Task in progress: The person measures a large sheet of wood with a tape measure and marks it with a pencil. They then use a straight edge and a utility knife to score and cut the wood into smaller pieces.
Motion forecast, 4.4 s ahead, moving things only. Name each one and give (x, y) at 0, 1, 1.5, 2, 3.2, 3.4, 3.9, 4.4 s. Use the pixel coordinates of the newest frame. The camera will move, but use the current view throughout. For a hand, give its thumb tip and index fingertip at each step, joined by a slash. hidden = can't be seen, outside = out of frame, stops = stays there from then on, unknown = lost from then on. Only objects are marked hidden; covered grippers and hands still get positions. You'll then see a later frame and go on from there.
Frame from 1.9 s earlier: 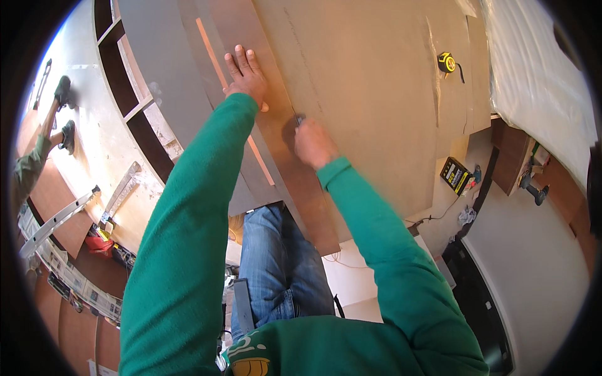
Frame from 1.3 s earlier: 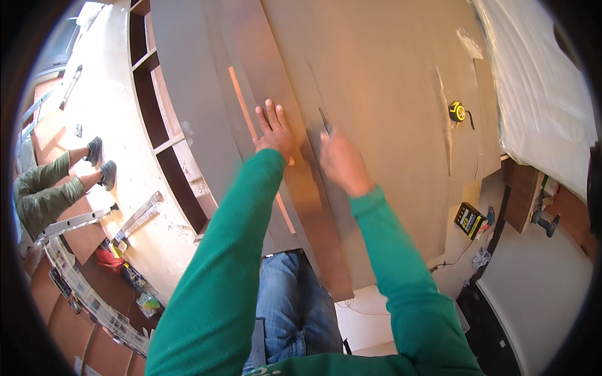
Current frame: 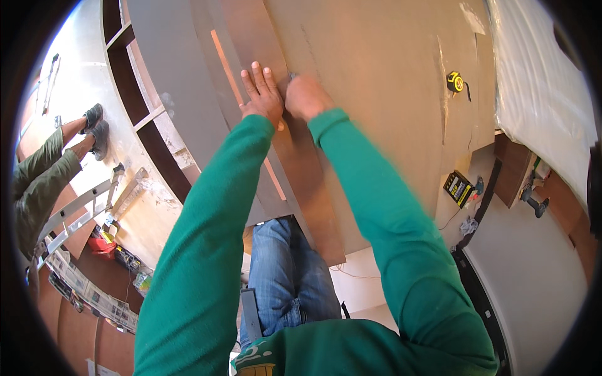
utility knife: (292, 77) (451, 128) (462, 125) (474, 134) (275, 21) (269, 20) (304, 113) (356, 208)
large grey-brown laminate sheet: (372, 99) (368, 111) (364, 108) (375, 107) (372, 96) stops
right hand: (294, 97)/(295, 97) (440, 123)/(442, 125) (451, 119)/(455, 122) (464, 129)/(469, 134) (270, 30)/(278, 35) (268, 41)/(272, 47) (300, 119)/(308, 126) (349, 210)/(358, 210)

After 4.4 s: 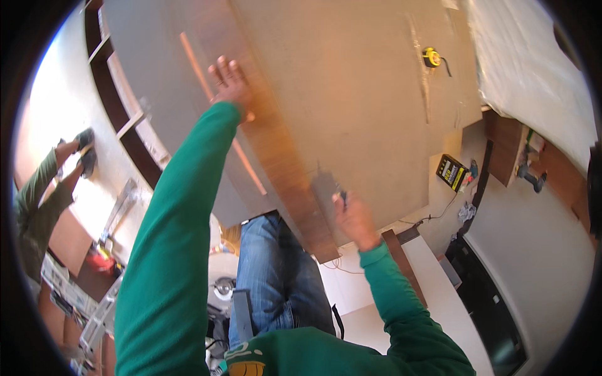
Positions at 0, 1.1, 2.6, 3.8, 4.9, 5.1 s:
utility knife: (342, 196) (471, 101) (240, 21) (370, 257) (345, 262) (351, 267)
large grey-brown laminate sheet: (348, 94) (364, 88) (349, 97) stops
left hand: (251, 119)/(229, 67) (254, 121)/(232, 67) (256, 122)/(235, 70) (250, 112)/(227, 67) (401, 363)/(406, 351) (372, 328)/(375, 315)
right hand: (335, 199)/(345, 199) (462, 97)/(468, 101) (238, 27)/(248, 37) (367, 247)/(365, 248) (337, 260)/(339, 260) (342, 262)/(341, 263)

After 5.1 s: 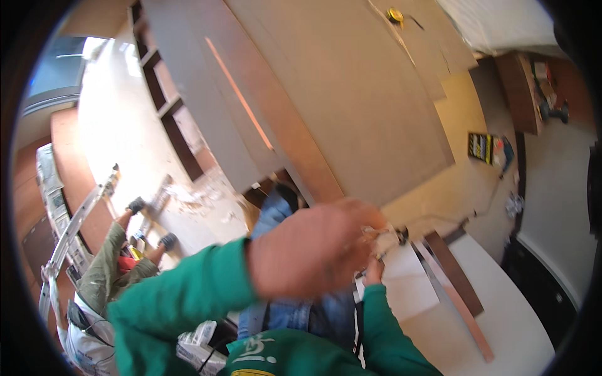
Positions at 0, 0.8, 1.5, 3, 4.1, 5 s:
utility knife: (379, 257) (360, 264) (375, 256) (371, 234) (348, 251) (347, 221)
long brown plywood straight edge: (273, 103) (273, 103) (273, 103) (273, 103) (258, 106) (270, 87)
left hand: (368, 248)/(372, 231) (258, 143)/(247, 148) (257, 90)/(235, 98) (258, 147)/(272, 158) (253, 150)/(266, 161) (243, 116)/(254, 121)
right hand: (368, 252)/(367, 253) (369, 243)/(361, 251) (380, 238)/(375, 242) (371, 215)/(369, 213) (354, 239)/(345, 237) (356, 210)/(348, 208)

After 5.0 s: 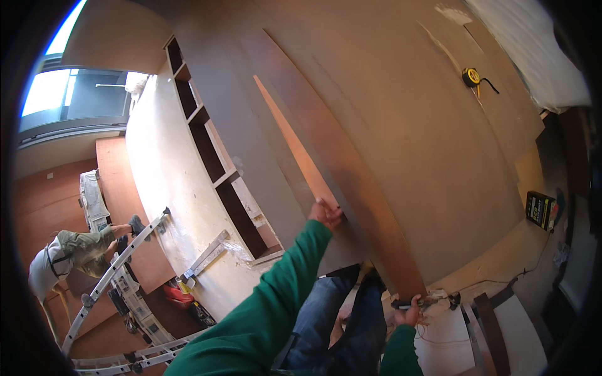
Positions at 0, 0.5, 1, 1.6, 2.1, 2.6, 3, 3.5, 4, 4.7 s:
utility knife: (410, 303) (411, 272) (438, 248) (421, 251) (444, 267) (526, 237) (541, 218) (546, 186) (545, 193) (553, 234)
long brown plywood straight edge: (344, 164) (353, 140) (348, 137) (332, 122) (347, 123) (477, 83) (498, 94) (507, 102) (499, 90) (494, 68)
large grey-brown laminate sheet: (423, 136) (423, 136) (423, 136) (423, 136) (423, 136) (423, 136) (423, 136) (423, 136) (423, 136) (368, 90)
left hand: (317, 197)/(328, 203) (325, 143)/(327, 155) (342, 150)/(341, 153) (370, 172)/(337, 174) (392, 161)/(363, 165) (502, 115)/(480, 117) (513, 104)/(497, 109) (483, 81)/(472, 59) (398, 141)/(384, 132) (365, 183)/(349, 193)
right hand: (421, 295)/(413, 289) (414, 260)/(404, 255) (432, 238)/(429, 240) (412, 253)/(417, 252) (435, 270)/(441, 267) (516, 235)/(515, 235) (534, 215)/(533, 215) (541, 184)/(539, 185) (541, 186)/(540, 191) (546, 227)/(545, 227)

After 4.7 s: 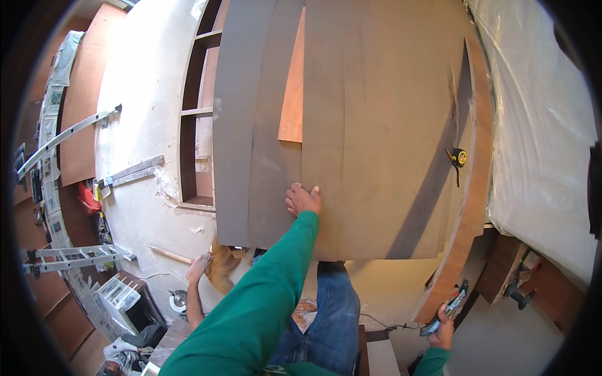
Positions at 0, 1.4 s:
utility knife: (446, 313) (406, 294)
long brown plywood straight edge: (478, 179) (447, 177)
short orange wood strip: (293, 85) (306, 89)
left hand: (317, 187)/(298, 186) (298, 154)/(293, 156)
right hand: (442, 305)/(442, 305) (402, 286)/(401, 289)

